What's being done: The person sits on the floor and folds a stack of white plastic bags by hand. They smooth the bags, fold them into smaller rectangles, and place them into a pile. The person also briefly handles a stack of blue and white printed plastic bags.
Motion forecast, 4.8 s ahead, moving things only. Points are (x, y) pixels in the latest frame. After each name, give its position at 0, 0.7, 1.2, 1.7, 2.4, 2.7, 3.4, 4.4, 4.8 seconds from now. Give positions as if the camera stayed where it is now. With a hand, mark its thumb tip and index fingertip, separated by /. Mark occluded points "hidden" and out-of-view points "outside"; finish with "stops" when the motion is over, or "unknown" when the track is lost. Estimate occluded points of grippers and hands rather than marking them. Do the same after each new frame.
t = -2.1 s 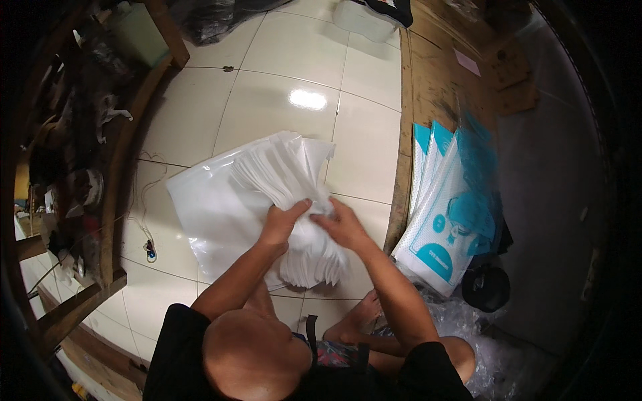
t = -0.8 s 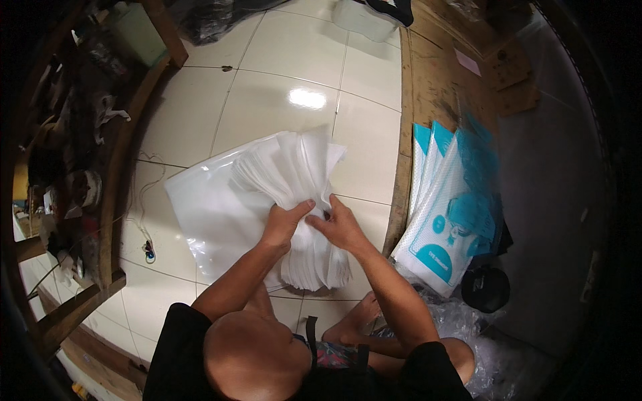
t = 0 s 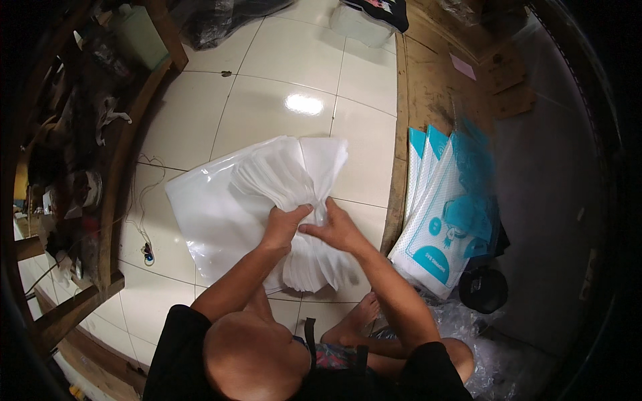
right hand: (312, 216)/(320, 201) (340, 201)/(339, 197) (340, 198)/(340, 192) (337, 200)/(338, 188) (312, 215)/(320, 190) (326, 203)/(328, 184) (332, 200)/(336, 186) (334, 200)/(336, 191) (341, 196)/(338, 186)

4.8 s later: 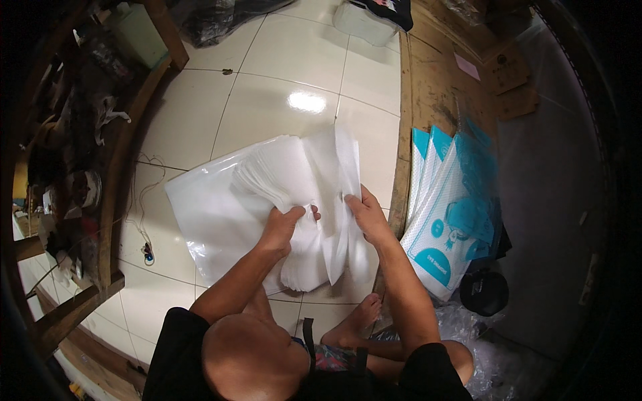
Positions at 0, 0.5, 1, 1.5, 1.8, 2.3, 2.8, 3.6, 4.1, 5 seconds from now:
right hand: (343, 197)/(340, 187) (330, 209)/(331, 189) (321, 209)/(324, 193) (329, 205)/(331, 188) (317, 210)/(324, 189) (312, 216)/(324, 186) (312, 216)/(321, 186) (340, 197)/(347, 179) (346, 194)/(345, 184) (313, 212)/(321, 188)

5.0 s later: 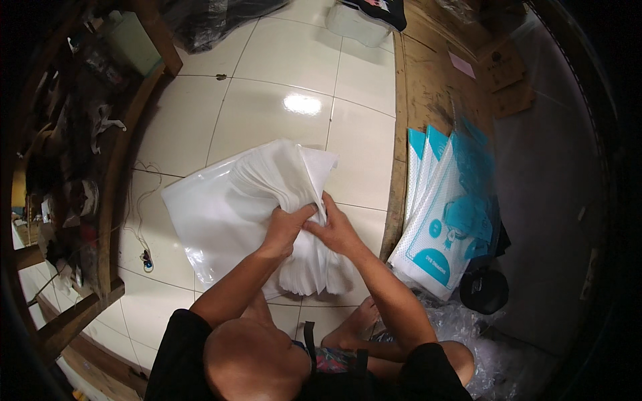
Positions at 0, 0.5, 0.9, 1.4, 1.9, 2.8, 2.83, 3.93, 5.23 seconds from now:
right hand: (310, 216)/(318, 192) (309, 219)/(315, 193) (334, 200)/(335, 186) (340, 199)/(341, 188) (345, 194)/(342, 187) (315, 217)/(320, 194) (322, 213)/(324, 192) (332, 204)/(334, 185) (323, 209)/(325, 193)

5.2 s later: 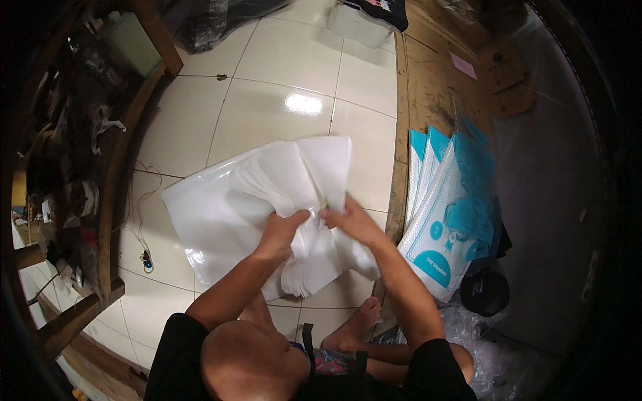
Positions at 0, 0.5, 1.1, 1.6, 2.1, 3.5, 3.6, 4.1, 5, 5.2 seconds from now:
right hand: (323, 211)/(325, 195) (340, 198)/(339, 196) (317, 213)/(319, 196) (316, 214)/(322, 190) (332, 202)/(332, 190) (326, 212)/(328, 189) (336, 204)/(337, 188) (341, 200)/(337, 191) (330, 206)/(328, 193) (326, 209)/(329, 197)

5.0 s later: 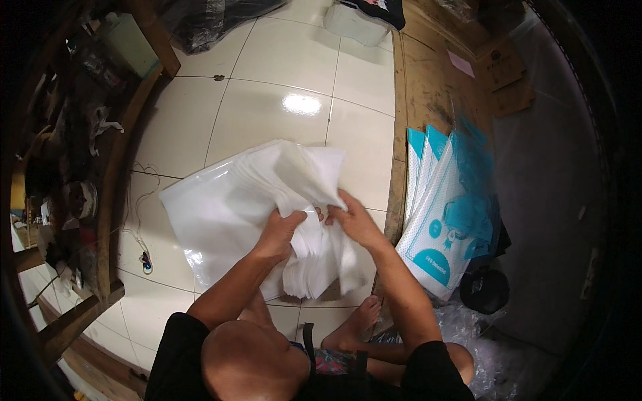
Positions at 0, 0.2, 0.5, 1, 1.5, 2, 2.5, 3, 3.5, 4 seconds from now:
right hand: (328, 206)/(327, 193) (325, 208)/(328, 197) (320, 212)/(324, 186) (327, 206)/(327, 190) (313, 218)/(319, 189) (308, 223)/(314, 192) (313, 216)/(317, 190) (315, 215)/(317, 190) (313, 216)/(319, 190) (333, 207)/(333, 188)

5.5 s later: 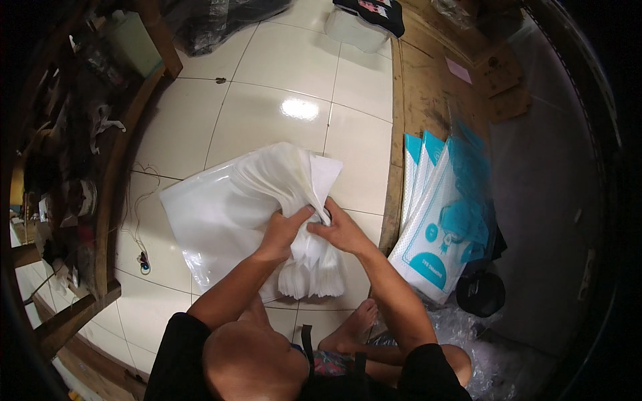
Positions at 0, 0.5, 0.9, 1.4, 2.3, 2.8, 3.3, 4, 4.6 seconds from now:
right hand: (313, 222)/(317, 194) (314, 220)/(316, 194) (312, 223)/(317, 196) (310, 220)/(316, 195) (327, 212)/(328, 194) (331, 209)/(332, 190) (334, 207)/(335, 192) (319, 218)/(322, 190) (311, 224)/(317, 192)

